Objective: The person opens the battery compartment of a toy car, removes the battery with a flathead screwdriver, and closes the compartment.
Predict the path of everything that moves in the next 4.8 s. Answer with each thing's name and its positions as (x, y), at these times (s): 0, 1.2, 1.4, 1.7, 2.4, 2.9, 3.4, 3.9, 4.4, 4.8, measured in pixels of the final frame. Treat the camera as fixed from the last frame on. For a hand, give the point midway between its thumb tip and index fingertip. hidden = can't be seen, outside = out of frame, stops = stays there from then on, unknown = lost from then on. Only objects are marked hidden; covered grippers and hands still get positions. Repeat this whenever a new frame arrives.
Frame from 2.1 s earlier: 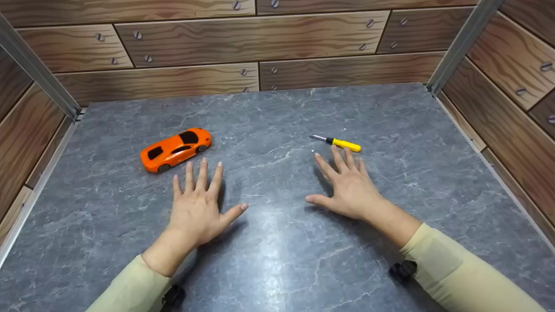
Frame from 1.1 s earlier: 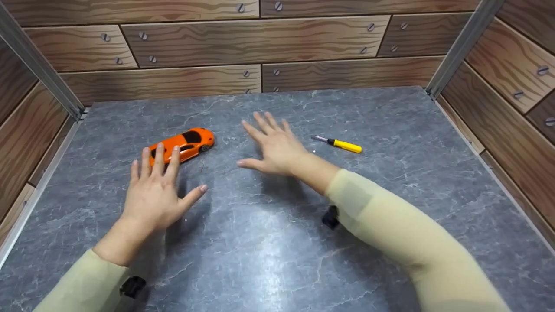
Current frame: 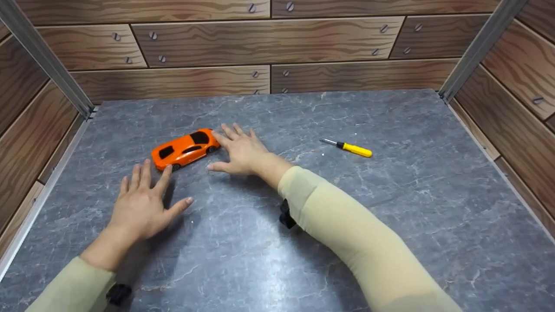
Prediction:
orange toy car: (186, 148) (198, 147) (207, 147) (221, 147) (255, 156) (274, 164) (281, 174) (287, 183) stops
right hand: (221, 153) (231, 161) unknown

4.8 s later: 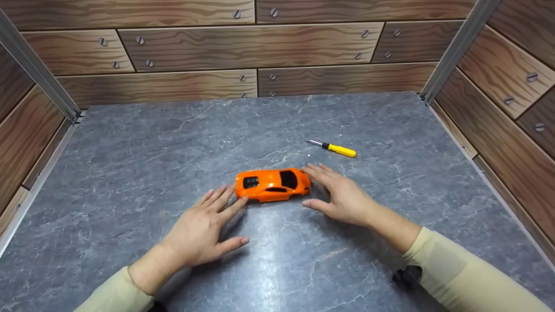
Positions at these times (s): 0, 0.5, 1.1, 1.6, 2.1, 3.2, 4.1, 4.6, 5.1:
orange toy car: (272, 185) (272, 185) (272, 185) (273, 185) (273, 185) (273, 183) (273, 176) stops
left hand: (257, 220) (247, 202) (254, 193) (254, 193) (254, 192) (252, 191) (249, 181) stops
right hand: (310, 188) (308, 181) (309, 183) (307, 185) (308, 186) (310, 184) (311, 180) stops

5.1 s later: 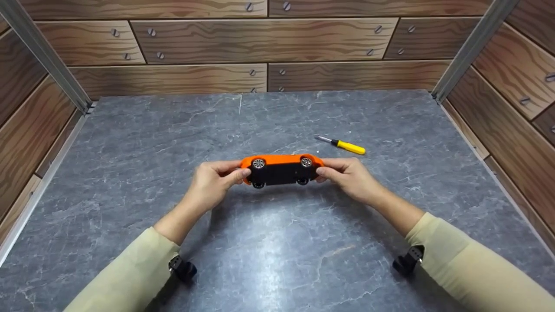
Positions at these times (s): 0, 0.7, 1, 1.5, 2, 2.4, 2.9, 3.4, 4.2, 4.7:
left hand: (258, 171) (259, 170) (260, 171) (263, 177) (263, 178) (262, 177) (262, 178) (257, 179) (262, 196) (262, 199)
right hand: (321, 172) (323, 170) (323, 169) (322, 173) (321, 173) (320, 172) (320, 172) (326, 170) (319, 184) (317, 189)

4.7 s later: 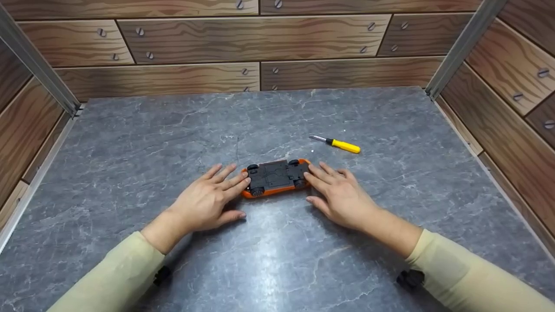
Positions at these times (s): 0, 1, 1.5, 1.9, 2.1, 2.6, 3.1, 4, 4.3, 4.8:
left hand: (257, 200) (268, 220) (277, 228) (284, 232) (287, 232) (290, 234) (290, 223) (271, 177) stops
right hand: (313, 190) (306, 170) (299, 162) (294, 159) (293, 159) (290, 160) (293, 158) (300, 162) (303, 162) (295, 168)

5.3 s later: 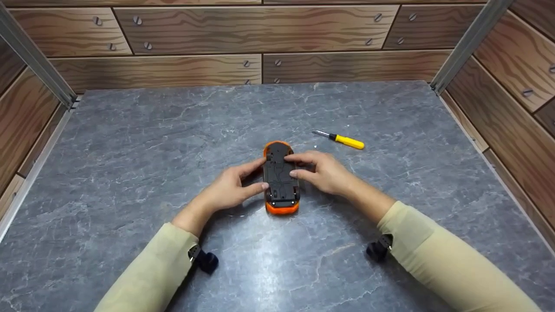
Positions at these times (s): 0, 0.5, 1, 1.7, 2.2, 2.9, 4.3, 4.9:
black battery cover: (280, 174) (280, 174) (280, 174) (280, 174) (280, 174) (280, 171) (291, 157) (312, 148)
right hand: (296, 169) (296, 169) (295, 170) (295, 172) (294, 171) (294, 167) (310, 161) (331, 159)

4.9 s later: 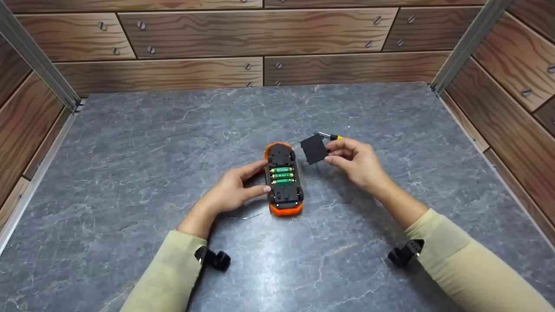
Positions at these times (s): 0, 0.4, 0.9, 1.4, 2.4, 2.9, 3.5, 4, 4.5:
black battery cover: (314, 149) (316, 151) (315, 156) (314, 159) (310, 160) stops
right hand: (332, 159) (333, 162) (332, 166) (330, 167) (327, 169) (327, 170) (349, 146) stops

